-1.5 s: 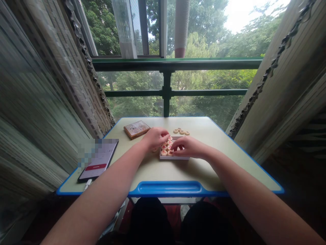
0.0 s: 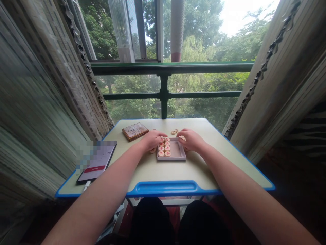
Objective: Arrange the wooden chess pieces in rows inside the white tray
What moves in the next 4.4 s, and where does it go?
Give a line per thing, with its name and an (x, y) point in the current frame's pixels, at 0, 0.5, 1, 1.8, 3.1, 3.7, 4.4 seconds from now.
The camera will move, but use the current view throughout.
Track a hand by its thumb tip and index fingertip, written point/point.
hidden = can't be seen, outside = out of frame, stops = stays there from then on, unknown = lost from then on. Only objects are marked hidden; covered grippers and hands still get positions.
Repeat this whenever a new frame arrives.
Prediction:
left hand: (158, 138)/(166, 137) (161, 140)/(168, 139) (162, 138)/(168, 137) (156, 139)/(164, 136) (163, 136)/(161, 137) (164, 137)/(163, 139) (158, 134)/(157, 128)
right hand: (180, 138)/(177, 138) (179, 139)/(176, 139) (177, 139)/(174, 138) (179, 140)/(172, 140) (177, 141)/(171, 141) (177, 142)/(170, 141) (178, 134)/(178, 128)

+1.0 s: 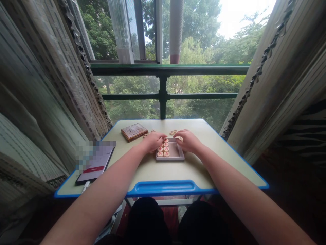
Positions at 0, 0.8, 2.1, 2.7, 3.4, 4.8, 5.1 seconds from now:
bunch of round wooden chess pieces: (151, 150) (151, 150) (151, 150) (151, 150) (152, 148) (153, 143) (153, 141)
left hand: (162, 139)/(167, 137) (156, 140)/(163, 137) (162, 137)/(160, 138) (163, 137)/(162, 140) (157, 135)/(156, 129) (149, 149)/(157, 132) (150, 142)/(157, 132)
right hand: (176, 139)/(173, 138) (178, 141)/(171, 141) (176, 141)/(170, 142) (176, 142)/(169, 142) (177, 135)/(177, 129) (182, 147)/(175, 132) (180, 140)/(175, 133)

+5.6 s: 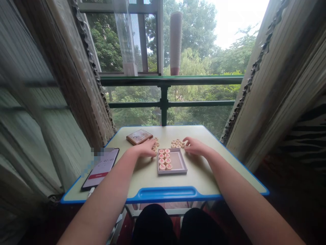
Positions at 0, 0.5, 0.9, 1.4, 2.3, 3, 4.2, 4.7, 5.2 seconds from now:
white square tray: (172, 161) (172, 161) (172, 161) (172, 161) (172, 162) (171, 165) (171, 169) stops
left hand: (153, 154)/(156, 140) (155, 147)/(157, 136) (152, 148)/(159, 135) (158, 145)/(161, 138) (157, 145)/(163, 139) (154, 143)/(162, 140) (151, 142)/(158, 135) (150, 142)/(156, 137) (155, 142)/(156, 141)
right hand: (187, 150)/(182, 142) (181, 146)/(177, 138) (183, 147)/(175, 141) (178, 145)/(174, 144) (179, 149)/(174, 149) (179, 153)/(175, 153) (182, 145)/(176, 143) (180, 144)/(174, 142) (183, 145)/(175, 141)

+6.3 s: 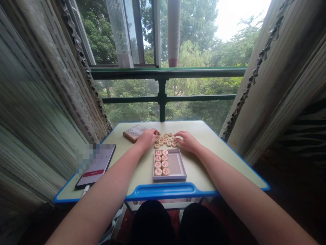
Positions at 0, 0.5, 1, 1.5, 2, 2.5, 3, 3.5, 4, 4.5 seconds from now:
round wooden chess piece with dark character: (156, 134) (168, 138) (173, 141) (175, 152) (173, 156) (173, 157) (175, 154) stops
left hand: (157, 135)/(157, 133) (167, 140)/(169, 138) (162, 141)/(167, 139) (162, 142)/(165, 142) (162, 142)/(166, 143) (162, 142)/(166, 143) (162, 143)/(165, 144) (162, 143)/(165, 144) (161, 144)/(165, 145) (162, 145)/(164, 147)
right hand: (176, 138)/(173, 137) (171, 142)/(169, 138) (173, 144)/(172, 141) (176, 154)/(175, 151) (176, 160)/(175, 155) (175, 158)/(174, 155) (177, 156)/(173, 154) (177, 156)/(174, 154) stops

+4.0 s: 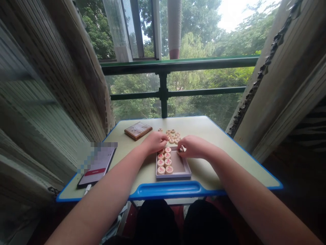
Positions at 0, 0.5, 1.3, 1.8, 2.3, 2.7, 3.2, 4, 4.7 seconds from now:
left hand: (164, 142)/(167, 142) (164, 142)/(166, 144) (163, 141)/(163, 145) (163, 141)/(163, 145) (163, 142)/(163, 146) (160, 138)/(162, 140) (153, 137)/(163, 134) (162, 140)/(169, 138) (160, 140)/(168, 142)
right hand: (181, 153)/(179, 152) (181, 153)/(180, 152) (182, 144)/(181, 144) (181, 151)/(179, 149) (181, 153)/(178, 153) (180, 140)/(177, 141) (179, 139)/(172, 140) (178, 135)/(174, 135) (179, 139)/(173, 138)

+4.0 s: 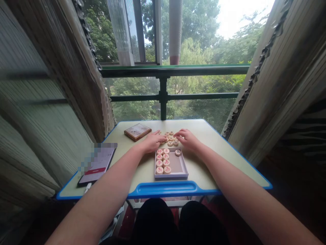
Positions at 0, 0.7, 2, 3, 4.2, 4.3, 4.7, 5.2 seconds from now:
left hand: (161, 141)/(168, 140) (159, 141)/(167, 143) (153, 140)/(160, 136) (158, 140)/(165, 137) (157, 141)/(165, 138) (157, 141)/(165, 139) (157, 140)/(165, 137) (161, 138)/(168, 136)
right hand: (176, 136)/(173, 137) (177, 141)/(171, 140) (180, 138)/(175, 138) (177, 140)/(174, 140) (176, 141)/(175, 144) (176, 141)/(175, 144) (176, 140)/(176, 143) (177, 133)/(174, 131)

